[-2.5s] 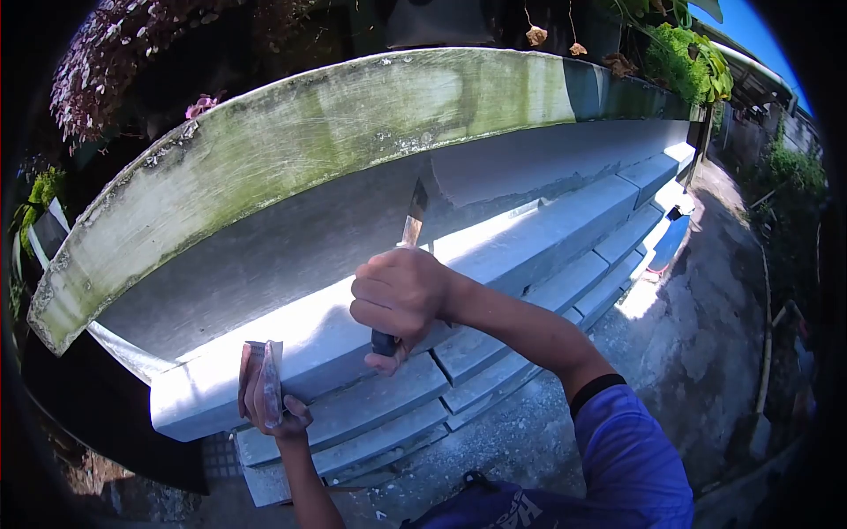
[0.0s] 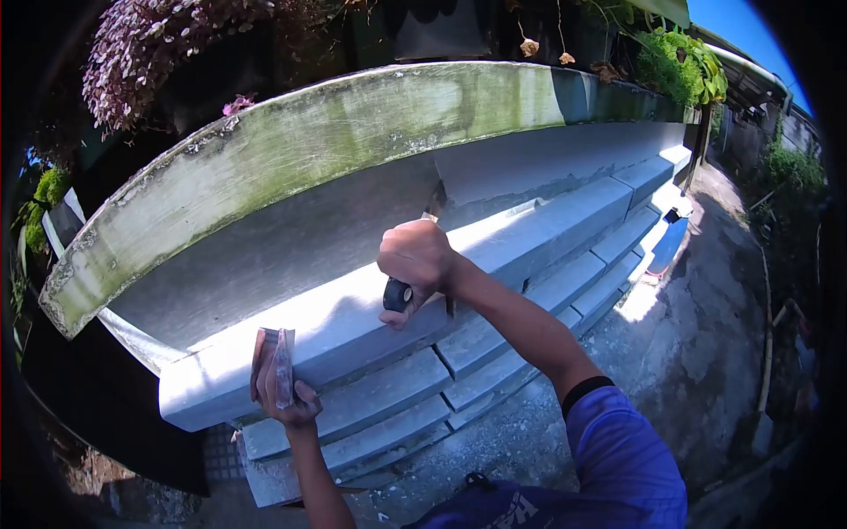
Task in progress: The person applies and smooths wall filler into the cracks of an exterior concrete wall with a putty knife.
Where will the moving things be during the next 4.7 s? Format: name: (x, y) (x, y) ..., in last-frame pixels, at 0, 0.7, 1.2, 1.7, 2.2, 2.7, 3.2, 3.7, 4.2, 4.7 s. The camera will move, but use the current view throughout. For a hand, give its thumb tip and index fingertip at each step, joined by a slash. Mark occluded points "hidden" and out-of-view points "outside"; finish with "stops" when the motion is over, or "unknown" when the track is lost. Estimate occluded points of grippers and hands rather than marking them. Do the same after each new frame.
putty knife with black and yellow handle: (418, 242) (412, 277) (389, 294) (420, 426) (467, 520) (446, 434) (455, 322) (414, 233) (402, 224) (381, 219)
folded piece of sandpaper: (278, 368) (277, 367) (278, 366) (279, 366) (278, 364) (255, 366) (321, 311) (307, 313) (317, 308) (314, 312)
left hand: (296, 379)/(279, 357) (296, 379)/(278, 355) (294, 377)/(279, 349) (298, 383)/(280, 355) (294, 379)/(278, 356) (291, 402)/(259, 377) (330, 323)/(320, 290) (328, 327)/(311, 303) (332, 322)/(317, 291) (326, 328)/(314, 300)
right hand: (372, 316)/(402, 271) (385, 365)/(402, 315) (363, 388)/(375, 345) (383, 503)/(418, 476) (454, 516)/(462, 516) (432, 435)/(443, 436) (408, 380)/(432, 346) (351, 323)/(378, 266) (346, 299)/(372, 259) (331, 291)/(351, 253)

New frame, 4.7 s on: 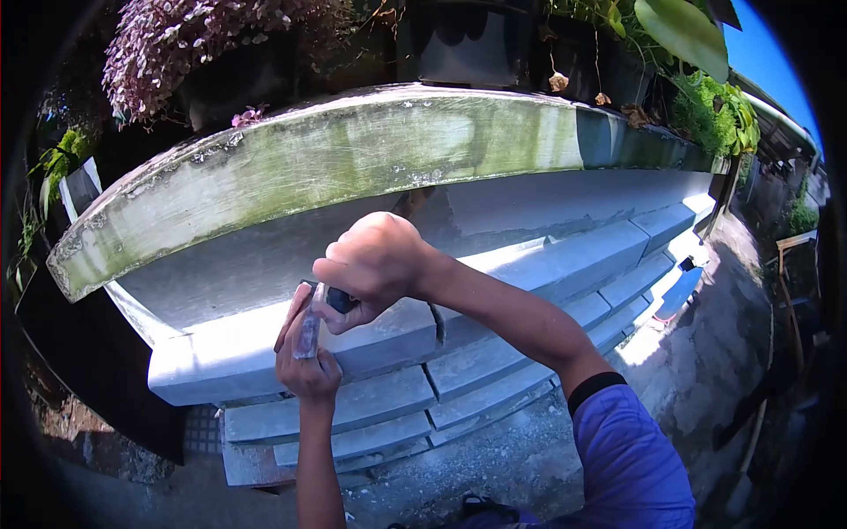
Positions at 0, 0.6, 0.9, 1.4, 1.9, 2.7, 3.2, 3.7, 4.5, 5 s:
putty knife with black and yellow handle: (379, 246) (375, 242) (375, 251) (452, 465) outside (691, 353) (673, 210) (655, 202) (664, 201) (664, 197)
folded piece of sandpaper: (306, 320) (306, 319) (306, 320) (338, 415) (473, 499) (569, 433) (568, 367) (564, 373) (554, 372) (582, 338)
left hand: (314, 338)/(308, 309) (316, 337)/(311, 306) (317, 338)/(312, 305) (345, 429)/(349, 404) (473, 520)/(465, 505) (575, 444)/(565, 436) (580, 383)/(569, 373) (579, 383)/(566, 371) (565, 380)/(553, 371) (595, 342)/(584, 328)
right hand: (320, 309)/(344, 275) (322, 299)/(355, 263) (326, 309)/(351, 282) (406, 489)/(432, 498) (571, 528)/outside (707, 343)/(708, 338) (672, 197)/(681, 196) (655, 191)/(662, 195) (666, 188)/(671, 192) (665, 184)/(671, 189)

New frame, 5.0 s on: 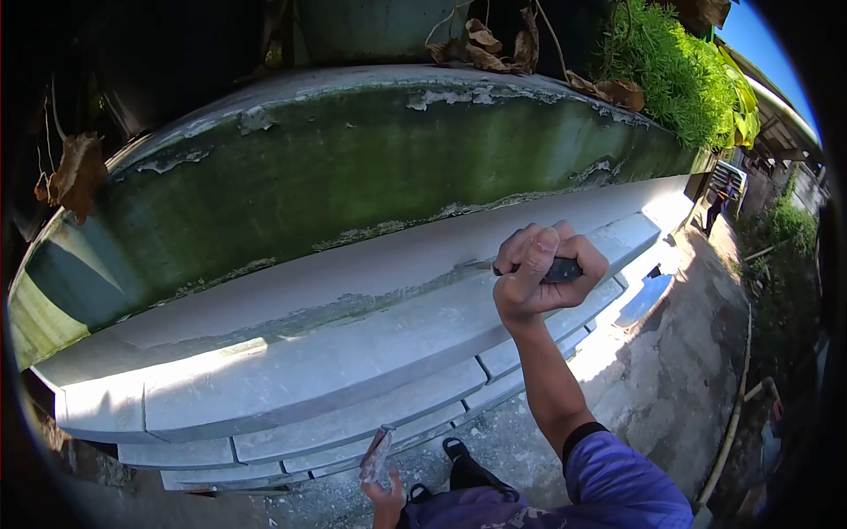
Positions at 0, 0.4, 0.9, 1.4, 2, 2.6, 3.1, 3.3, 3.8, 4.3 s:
putty knife with black and yellow handle: (529, 268) (521, 262) (538, 258) (550, 256) (533, 348) outside outside outside (138, 508) (89, 393)
folded piece of sandpaper: (376, 455) (329, 447) (308, 407) (306, 403) (416, 505) outside outside outside outside (152, 508)
left hand: (396, 463)/(386, 440) (345, 448)/(331, 431) (333, 418)/(309, 395) (332, 419)/(312, 393) (443, 513)/(425, 501) outside outside outside outside (170, 525)/(155, 507)
right hand: (539, 234)/(557, 245) (516, 224)/(533, 244) (534, 220)/(553, 236) (552, 223)/(568, 234) (531, 374)/(538, 372) outside outside outside outside/(144, 528) (92, 445)/(92, 437)

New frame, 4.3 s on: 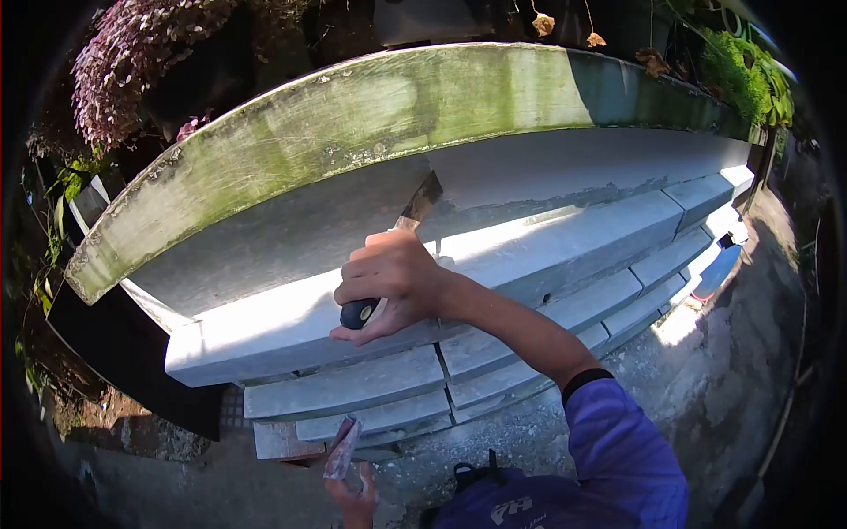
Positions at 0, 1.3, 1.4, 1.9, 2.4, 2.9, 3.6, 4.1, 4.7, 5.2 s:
putty knife with black and yellow handle: (394, 245) (327, 233) (316, 244) (330, 239) (336, 235) (341, 226) (335, 246) (332, 237) (385, 225) (397, 253)
folded piece of sandpaper: (343, 448) (265, 343) stops
left hand: (367, 465)/(348, 445) (278, 361)/(264, 334) (279, 361)/(264, 334) (276, 358)/(263, 334) (278, 359)/(264, 336) (278, 359)/(264, 336) (274, 358)/(263, 330) (277, 358)/(265, 331) (276, 361)/(262, 341) (273, 361)/(257, 342)
right hand: (338, 338)/(359, 317) (279, 286)/(308, 254) (263, 320)/(287, 288) (274, 307)/(302, 274) (290, 300)/(317, 259) (290, 282)/(322, 249) (283, 315)/(312, 280) (279, 306)/(305, 269) (317, 286)/(355, 252) (330, 319)/(364, 294)

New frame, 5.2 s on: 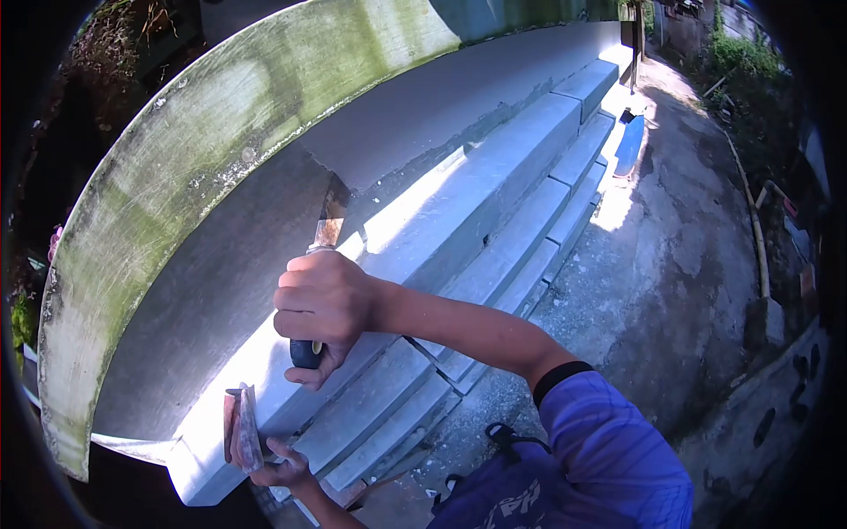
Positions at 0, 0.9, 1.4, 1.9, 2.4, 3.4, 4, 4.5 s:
putty knife with black and yellow handle: (319, 264) (307, 293) (310, 296) (328, 290) (356, 306) (622, 480) (689, 390) (670, 336)
folded piece of sandpaper: (244, 426) (245, 428) (245, 427) (245, 428) (242, 431) (506, 491) (615, 399) (606, 347)
left hand: (266, 440)/(240, 429) (269, 439)/(244, 426) (272, 440)/(243, 424) (270, 442)/(243, 428) (269, 441)/(237, 420) (501, 510)/(502, 492) (622, 411)/(617, 395) (623, 373)/(612, 371)
right hand: (289, 370)/(308, 326) (294, 397)/(304, 365) (295, 370)/(313, 338) (318, 399)/(326, 356) (345, 404)/(351, 361) (618, 469)/(618, 475) (683, 387)/(680, 388) (681, 333)/(673, 334)

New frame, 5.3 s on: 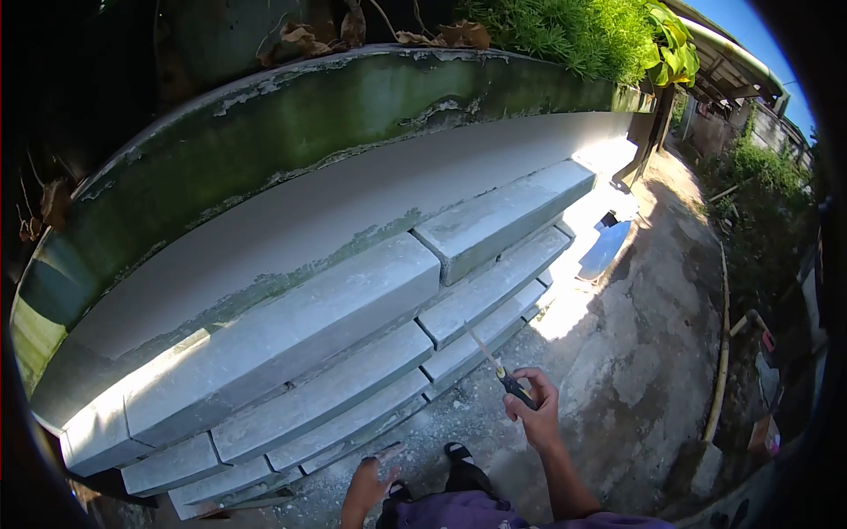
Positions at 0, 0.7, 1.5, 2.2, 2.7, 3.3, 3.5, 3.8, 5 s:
putty knife with black and yellow handle: (502, 374) (547, 178) (529, 172) (515, 165) (516, 165) (509, 176) (512, 200) (554, 242) (459, 459)
folded piece of sandpaper: (386, 454) (400, 424) (391, 435) (392, 440) (378, 443) (386, 436) (385, 438) (332, 445) (395, 495)
left hand: (395, 469)/(391, 451) (423, 437)/(407, 421) (407, 448)/(398, 428) (411, 452)/(396, 442) (394, 459)/(383, 447) (403, 448)/(387, 437) (400, 452)/(390, 436) (359, 459)/(340, 455) (410, 522)/(397, 499)
right hand: (506, 400)/(513, 379) (563, 160)/(582, 157) (543, 143)/(554, 151) (520, 134)/(531, 142) (521, 136)/(526, 144) (519, 146)/(530, 153) (523, 186)/(536, 188) (571, 253)/(577, 247) (487, 464)/(475, 463)

